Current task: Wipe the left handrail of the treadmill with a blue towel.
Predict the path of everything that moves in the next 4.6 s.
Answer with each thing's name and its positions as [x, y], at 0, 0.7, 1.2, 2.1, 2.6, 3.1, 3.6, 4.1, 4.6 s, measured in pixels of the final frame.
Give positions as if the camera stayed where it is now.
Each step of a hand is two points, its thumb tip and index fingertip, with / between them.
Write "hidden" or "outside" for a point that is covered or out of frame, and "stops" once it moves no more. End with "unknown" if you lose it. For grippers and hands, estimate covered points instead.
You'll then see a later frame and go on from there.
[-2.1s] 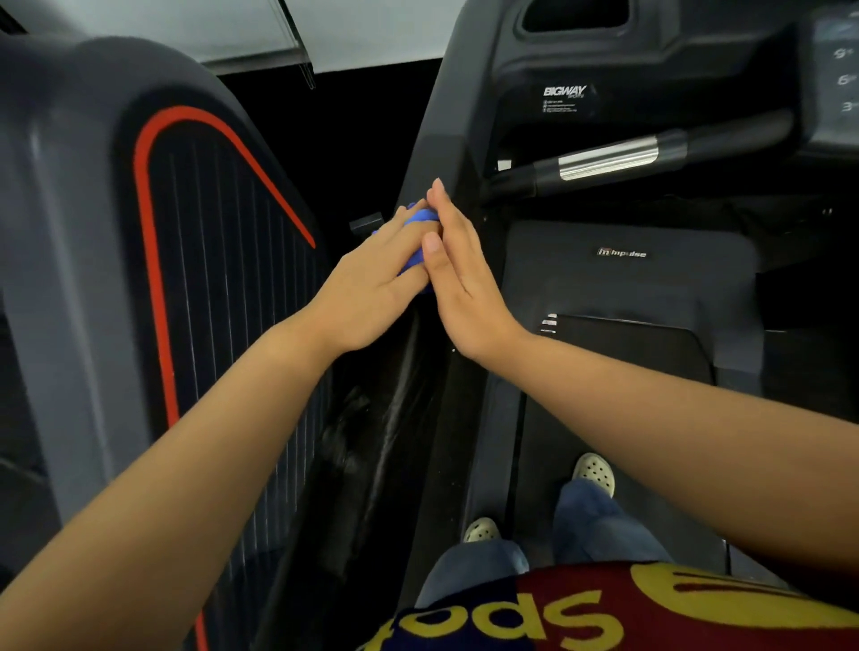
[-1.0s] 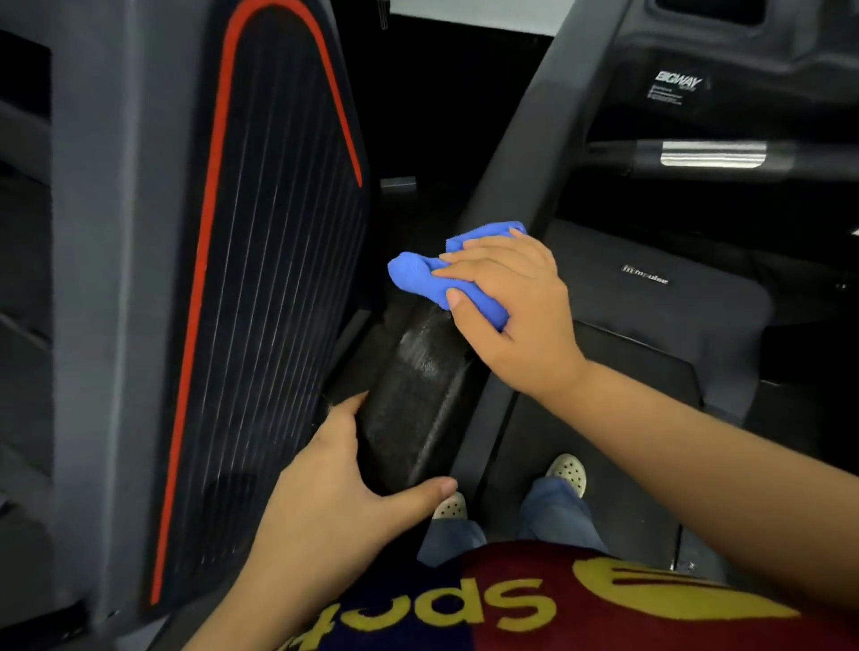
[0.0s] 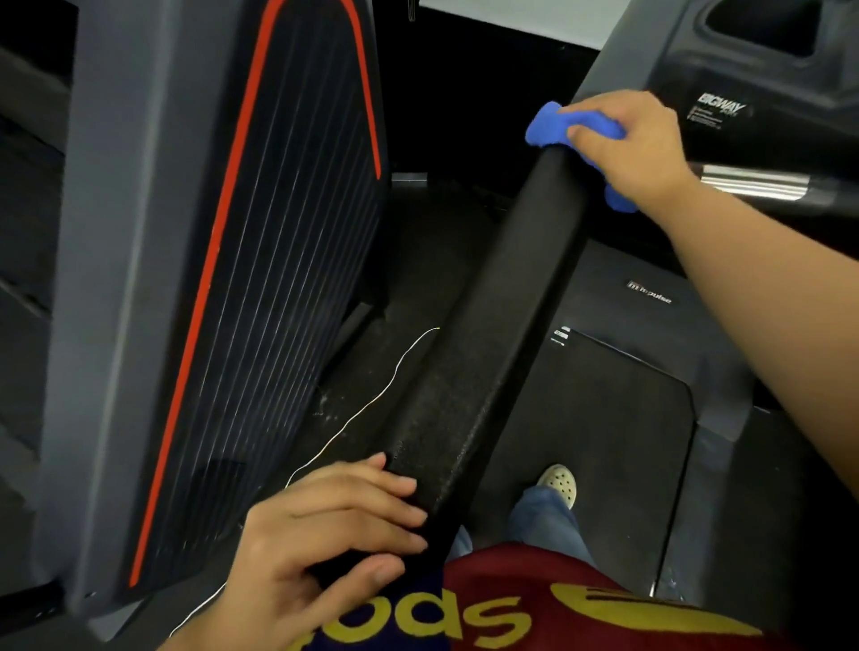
blue towel: [580, 132] [507, 288] [563, 284] [515, 231] [472, 371] [541, 201] [477, 351] [647, 217] [594, 180]
left hand: [406, 530]/[420, 533] [391, 346]/[434, 355] [435, 345]/[464, 331] [413, 318]/[459, 300] [499, 178]/[523, 167] [578, 148]/[601, 127] [582, 155]/[602, 121] [562, 163]/[549, 132] [539, 156]/[544, 187]
right hand: [578, 130]/[557, 119] [520, 300]/[512, 274] [584, 250]/[567, 239] [521, 235]/[511, 243] [489, 393]/[468, 371] [560, 186]/[548, 188] [476, 380]/[456, 365] [683, 184]/[681, 163] [604, 173]/[607, 145]

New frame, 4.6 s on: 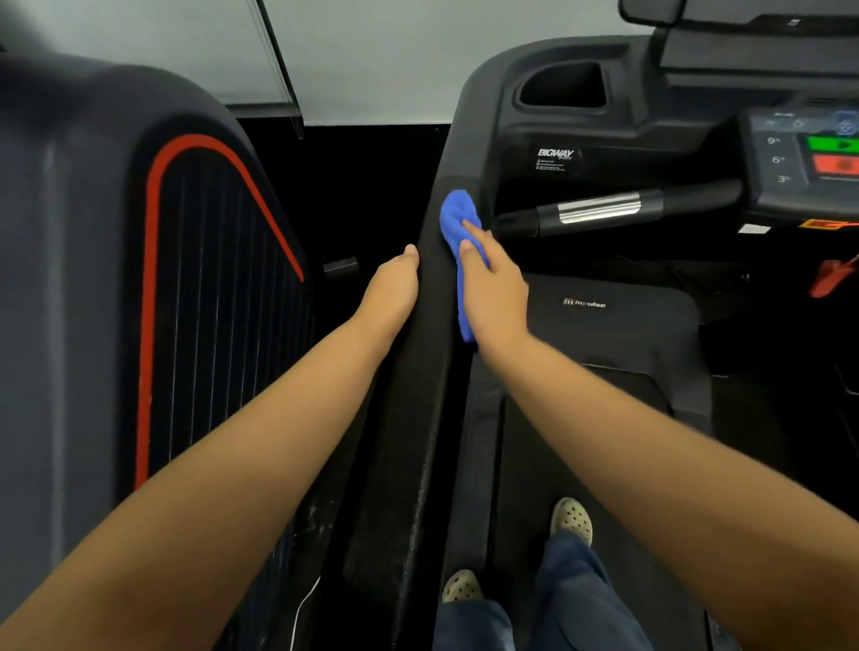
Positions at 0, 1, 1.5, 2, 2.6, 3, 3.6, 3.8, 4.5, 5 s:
blue towel: [463, 248] [472, 188] [425, 224] [411, 292] [455, 340] [456, 343] [424, 210] [435, 220] [418, 290] [360, 540]
left hand: [412, 241]/[429, 262] [327, 200]/[358, 221] [402, 281]/[405, 281] [342, 294]/[341, 284] [490, 343]/[400, 289] [501, 384]/[499, 317] [398, 155]/[409, 183] [423, 170]/[431, 200] [411, 276]/[423, 281] [351, 519]/[338, 482]
right hand: [467, 243]/[463, 219] [472, 162]/[456, 145] [408, 206]/[413, 220] [395, 294]/[400, 310] [486, 349]/[486, 304] [528, 355]/[493, 336] [470, 348]/[491, 297] [458, 320]/[484, 289] [463, 328]/[481, 293] [464, 328]/[481, 293]

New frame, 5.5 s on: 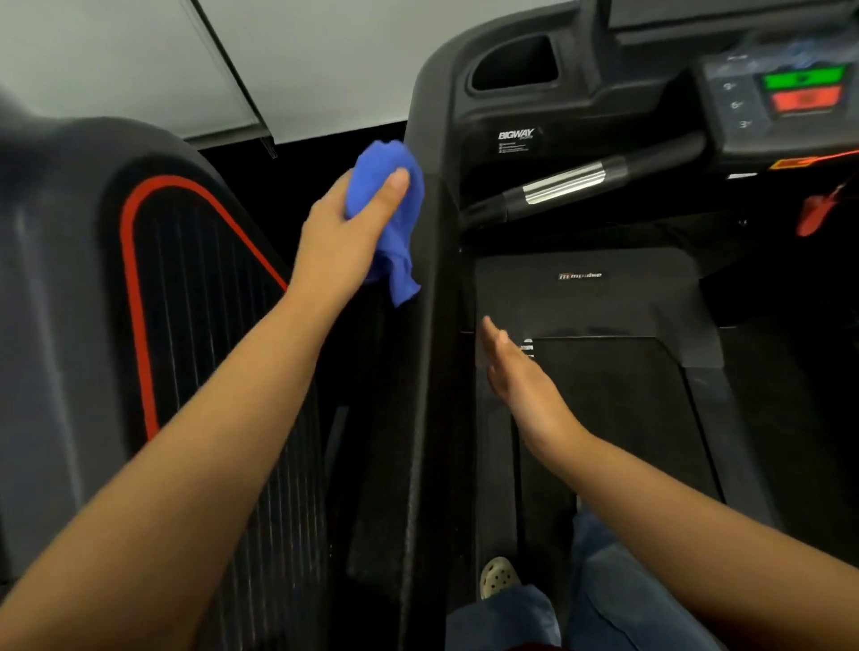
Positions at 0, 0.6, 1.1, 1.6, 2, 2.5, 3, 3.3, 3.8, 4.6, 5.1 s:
blue towel: [384, 215] [426, 259] [418, 348] [425, 466] [391, 478] [495, 332] [597, 311] [665, 256] [684, 291] [478, 275] [402, 305]
left hand: [401, 174]/[398, 172] [468, 318]/[469, 286] [482, 420]/[475, 388] [496, 588]/[471, 568] [410, 449]/[446, 450] [513, 306]/[512, 282] [602, 295]/[551, 273] [585, 299]/[582, 320] [706, 281]/[636, 256] [502, 273]/[384, 247] [446, 319]/[336, 287]
right hand: [495, 332]/[482, 314] [529, 352]/[508, 331] [509, 337]/[489, 323] [475, 385]/[452, 369] [496, 413]/[459, 411] [571, 250]/[486, 302] [622, 292]/[603, 302] [680, 259]/[654, 217] [792, 264]/[735, 236] [487, 263]/[470, 240] [426, 289]/[348, 246]

